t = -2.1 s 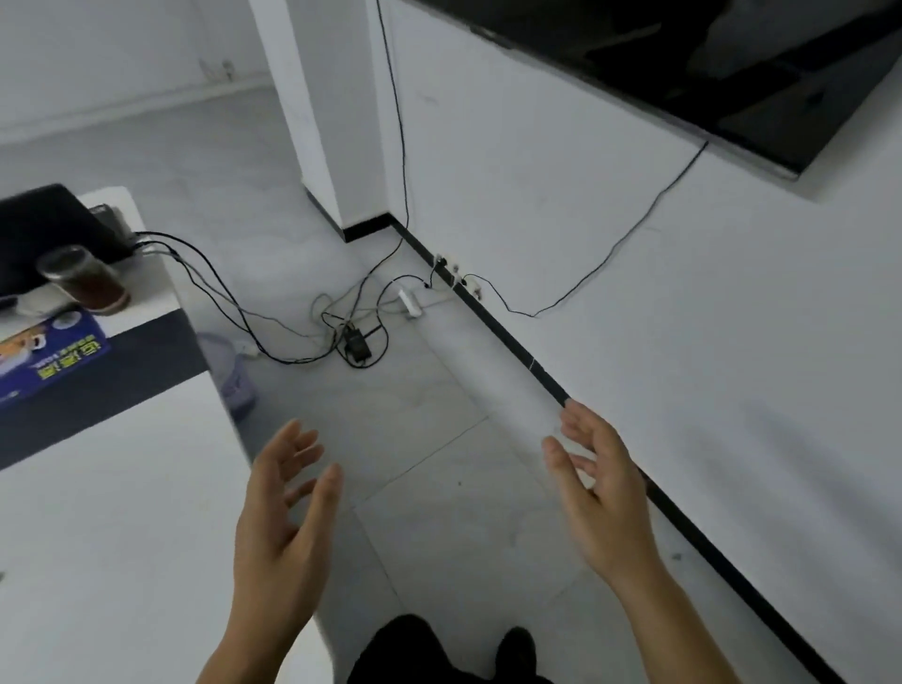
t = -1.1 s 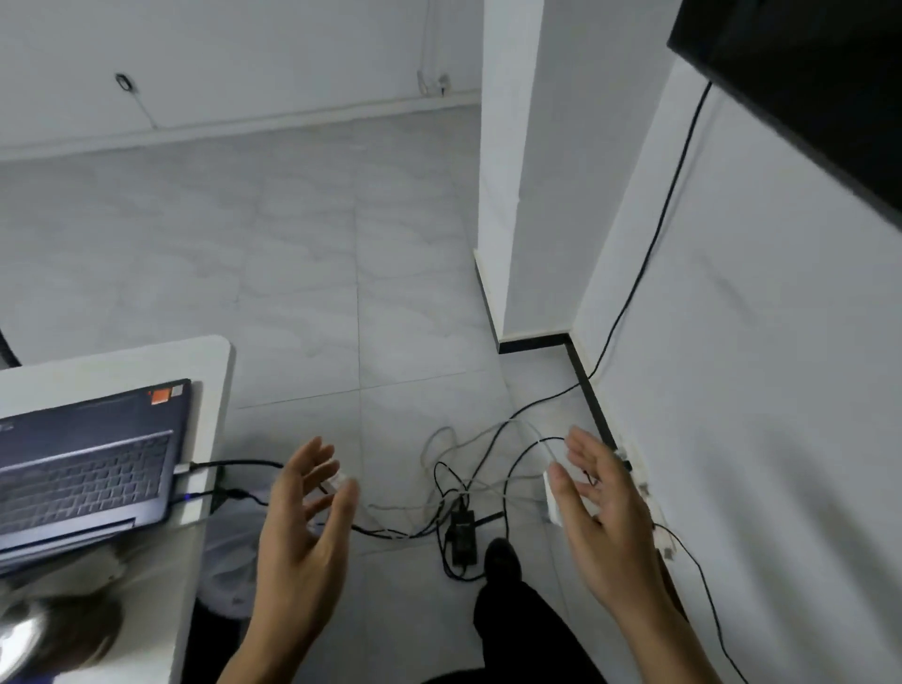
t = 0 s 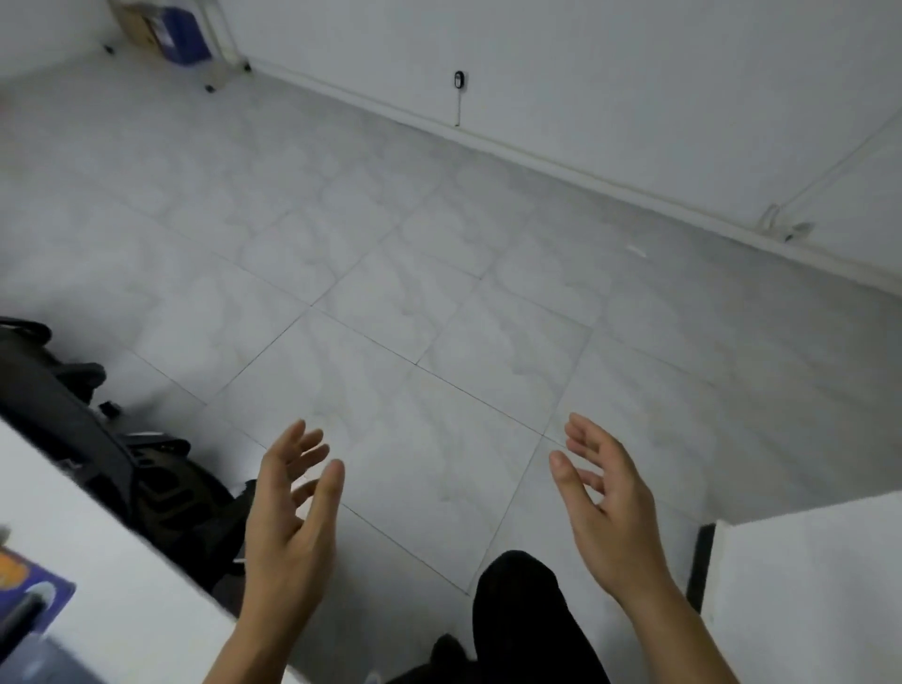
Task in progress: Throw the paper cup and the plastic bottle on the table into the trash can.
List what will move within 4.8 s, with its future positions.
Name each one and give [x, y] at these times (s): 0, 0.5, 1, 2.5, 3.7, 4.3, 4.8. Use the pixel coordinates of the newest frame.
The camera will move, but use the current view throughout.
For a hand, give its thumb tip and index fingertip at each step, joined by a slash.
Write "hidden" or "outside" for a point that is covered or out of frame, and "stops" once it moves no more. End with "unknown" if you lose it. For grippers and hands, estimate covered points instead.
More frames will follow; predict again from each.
left hand: [337, 468]/[311, 423] [224, 226]/[188, 212] [13, 202]/outside outside outside outside outside
right hand: [561, 460]/[568, 417] [366, 190]/[366, 174] [129, 143]/[123, 131] outside outside outside outside

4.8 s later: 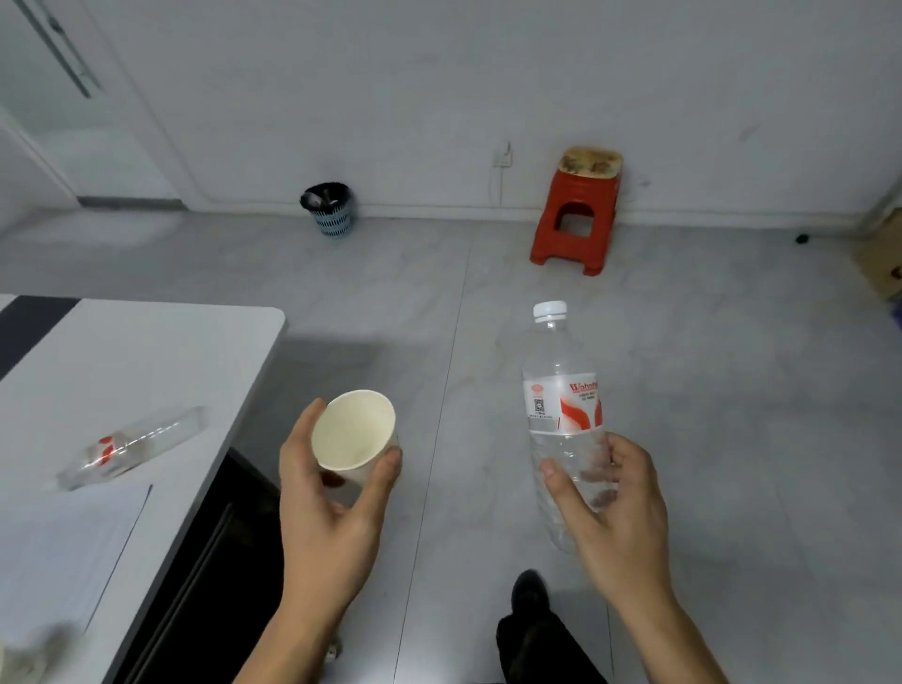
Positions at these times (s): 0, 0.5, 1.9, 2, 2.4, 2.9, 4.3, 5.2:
paper cup: [355, 434] [348, 197] [274, 39] [269, 48] [282, 111] [329, 201] [263, 23] hidden
clear plastic bottle with red and white label: [567, 423] [471, 192] [325, 46] [315, 48] [319, 93] [337, 184] [263, 20] hidden
left hand: [394, 459]/[326, 402] [373, 207]/[322, 197] [285, 38]/[264, 39] [280, 44]/[260, 46] [289, 108]/[272, 106] [332, 192]/[321, 196] [217, 18]/[199, 20] [339, 78]/[338, 77]
right hand: [555, 475]/[591, 439] [466, 205]/[489, 200] [319, 39]/[333, 51] [308, 39]/[323, 51] [307, 82]/[321, 88] [331, 174]/[338, 177] [245, 9]/[238, 10] [288, 75]/[271, 73]

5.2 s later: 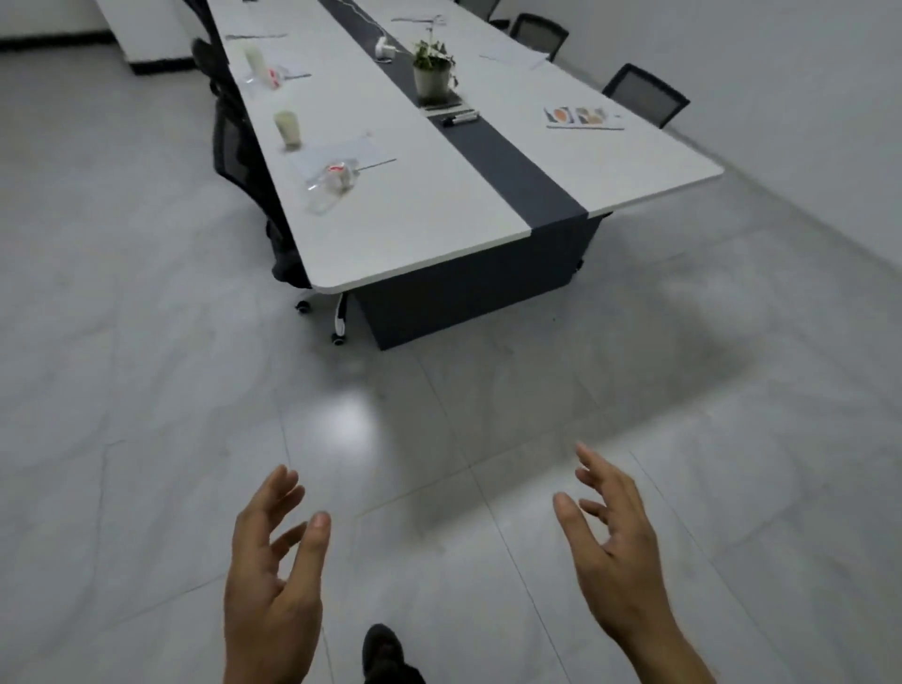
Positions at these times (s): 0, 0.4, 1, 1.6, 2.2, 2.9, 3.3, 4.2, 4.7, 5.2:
paper cup: [287, 128] [287, 128] [287, 128] [287, 128] [288, 124] [189, 107] [251, 194] [781, 535] outside outside
clear plastic bottle with red and white label: [331, 185] [331, 185] [331, 185] [331, 185] [331, 177] [197, 216] [189, 355] outside outside outside
left hand: [325, 510]/[291, 464] [156, 331]/[128, 294] [166, 103]/[142, 87] [243, 87]/[243, 80] [287, 119]/[284, 106] [162, 103]/[184, 71] [218, 199]/[246, 158] [764, 565]/[849, 517] outside outside
right hand: [562, 499]/[572, 444] [343, 303]/[360, 263] [287, 122]/[298, 98] [290, 128]/[324, 122] [302, 165]/[331, 164] [154, 190]/[176, 203] [163, 313]/[162, 347] outside outside outside

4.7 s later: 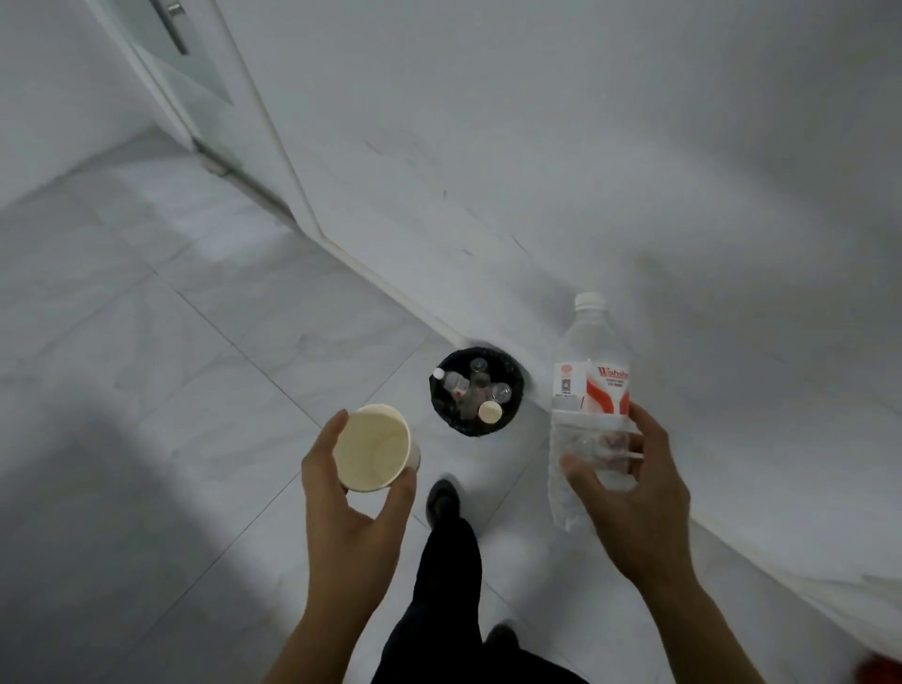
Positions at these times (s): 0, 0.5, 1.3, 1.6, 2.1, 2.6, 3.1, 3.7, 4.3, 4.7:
paper cup: [375, 448] [441, 352] [488, 411] [485, 413] [485, 413] [485, 413] hidden hidden hidden hidden
clear plastic bottle with red and white label: [589, 410] [543, 318] [510, 380] [495, 376] [498, 376] [498, 376] [498, 376] hidden hidden hidden
left hand: [416, 472]/[349, 416] [456, 350]/[428, 326] [491, 411]/[473, 400] [465, 429]/[454, 417] [430, 359]/[418, 354] [273, 337]/[228, 335] outside unknown
right hand: [562, 462]/[614, 404] [526, 331]/[555, 307] [508, 373]/[515, 368] [488, 363]/[501, 360] [488, 338]/[492, 330] [443, 222]/[431, 197] [479, 528]/[418, 497] unknown

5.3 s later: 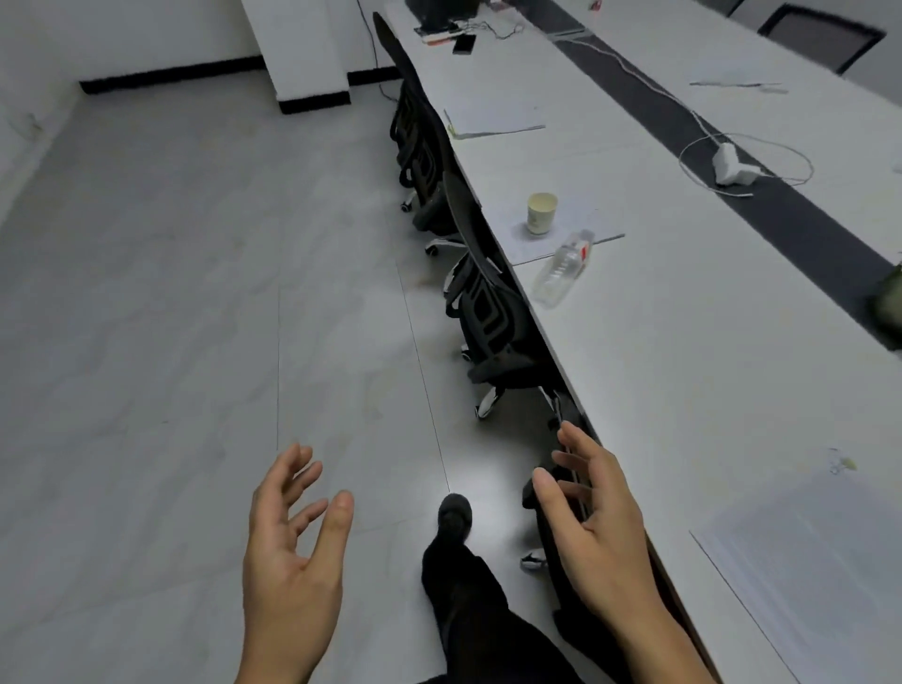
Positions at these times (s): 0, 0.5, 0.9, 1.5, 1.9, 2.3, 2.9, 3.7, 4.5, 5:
paper cup: [541, 213] [541, 213] [541, 213] [543, 182] [547, 142] [493, 369] outside hidden hidden hidden
clear plastic bottle with red and white label: [564, 268] [564, 268] [564, 268] [584, 243] [569, 299] outside hidden hidden hidden hidden
left hand: [343, 504]/[302, 445] [417, 179]/[404, 141] [510, 171]/[507, 143] [545, 181]/[553, 156] [533, 151]/[558, 108] [432, 382]/[526, 338] outside unknown
right hand: [539, 478]/[562, 425] [520, 210]/[544, 188] [549, 210]/[586, 207] [551, 235]/[597, 238] [515, 271]/[566, 288] [292, 607]/outside unknown

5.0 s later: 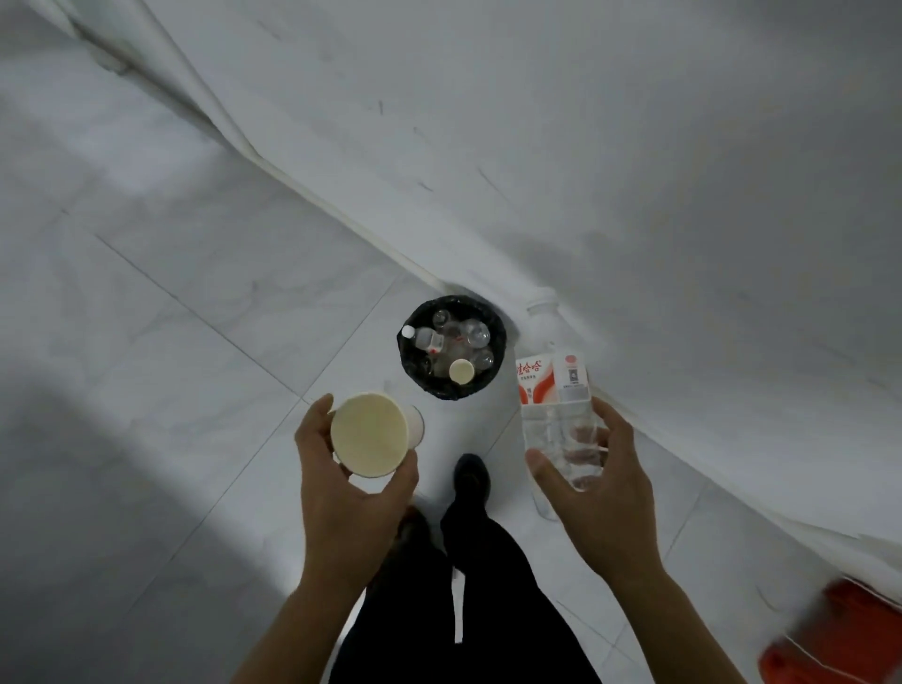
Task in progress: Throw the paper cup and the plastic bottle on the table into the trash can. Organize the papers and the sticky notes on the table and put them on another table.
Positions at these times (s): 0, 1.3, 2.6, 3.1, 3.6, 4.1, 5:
clear plastic bottle with red and white label: [555, 402] [458, 360] hidden hidden hidden hidden hidden
left hand: [417, 462]/[342, 399] [431, 400]/[425, 378] outside unknown
right hand: [530, 456]/[586, 402] [451, 360]/[465, 354] [323, 591]/[267, 478] outside unknown

